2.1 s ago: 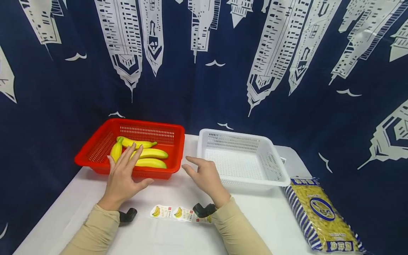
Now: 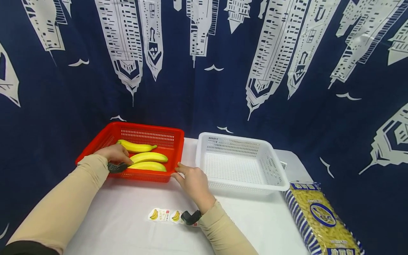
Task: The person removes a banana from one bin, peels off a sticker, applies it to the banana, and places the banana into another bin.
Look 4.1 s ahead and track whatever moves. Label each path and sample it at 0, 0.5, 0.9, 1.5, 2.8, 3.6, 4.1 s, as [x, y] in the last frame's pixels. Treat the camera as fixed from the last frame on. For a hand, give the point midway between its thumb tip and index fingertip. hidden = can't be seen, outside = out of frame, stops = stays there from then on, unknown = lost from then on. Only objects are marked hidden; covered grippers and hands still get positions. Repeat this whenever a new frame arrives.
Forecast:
yellow banana: [149, 157] [149, 156] [150, 157] [150, 155] [155, 146] [185, 176] [188, 192]
left hand: [135, 164] [132, 163] [134, 163] [133, 164] [138, 146] [165, 183] [171, 197]
right hand: [177, 171] [177, 171] [177, 171] [177, 171] [181, 165] [213, 185] [216, 202]

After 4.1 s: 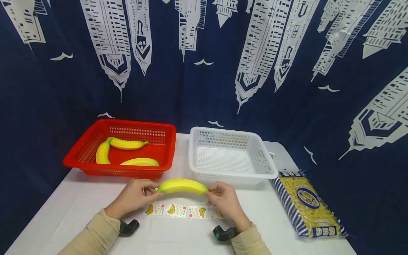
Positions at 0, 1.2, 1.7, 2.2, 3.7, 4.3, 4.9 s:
banana label sticker: [217, 213] hidden hidden hidden [190, 212] [184, 204] [179, 194]
left hand: [165, 191] [167, 196] [166, 195] [165, 198] [187, 208] [182, 202] [178, 194]
right hand: [210, 193] [210, 197] [213, 196] [214, 193] [193, 205] [193, 202] [190, 194]

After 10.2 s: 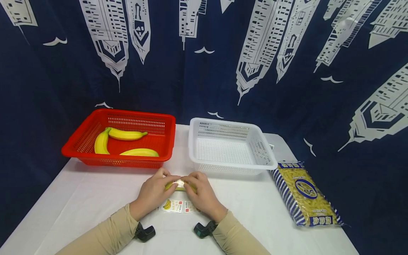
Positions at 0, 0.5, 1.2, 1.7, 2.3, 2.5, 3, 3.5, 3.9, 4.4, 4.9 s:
yellow banana: [180, 185] [180, 184] [181, 184] [180, 183] [182, 184] [183, 183] [190, 183] [198, 184] [204, 182] [211, 183] [221, 144]
banana label sticker: [180, 183] [180, 182] [181, 182] [181, 181] [183, 182] [183, 182] [190, 182] [199, 181] [206, 180] [212, 181] [223, 142]
left hand: [183, 182] [182, 182] [182, 183] [182, 183] [180, 183] [179, 183] [178, 181] [191, 164] [198, 158] stops
right hand: [188, 182] [189, 181] [190, 183] [187, 182] [197, 184] [199, 185] [209, 186] [218, 186] [224, 185] [231, 185] [240, 149]

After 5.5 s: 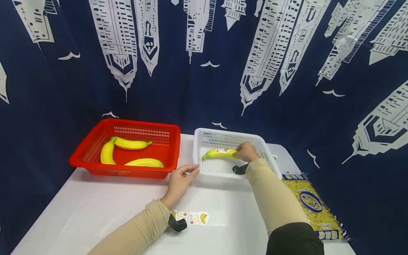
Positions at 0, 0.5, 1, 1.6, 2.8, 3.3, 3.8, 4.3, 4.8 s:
yellow banana: [107, 152] [107, 152] [107, 152] [107, 152] [107, 152] [111, 151] [114, 151] [118, 150] [120, 146]
left hand: [203, 168] [202, 169] [202, 169] [204, 165] [112, 129] [117, 151] [116, 153] [121, 148] [122, 144]
right hand: [239, 153] [235, 154] [234, 157] [222, 138] [175, 170] stops

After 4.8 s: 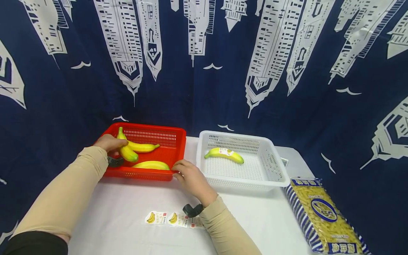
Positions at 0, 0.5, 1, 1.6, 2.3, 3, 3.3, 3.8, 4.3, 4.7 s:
yellow banana: [126, 148] [134, 142] [159, 146] [165, 155] [184, 192] [187, 204] [187, 204] [188, 201] stops
left hand: [128, 146] [138, 140] [162, 142] [157, 143] [170, 177] [175, 192] [175, 192] [168, 215] [171, 218] [180, 216]
right hand: [177, 172] [175, 172] [170, 168] [191, 163] [214, 189] [215, 195] [215, 196] [218, 194] [204, 197] [191, 209]

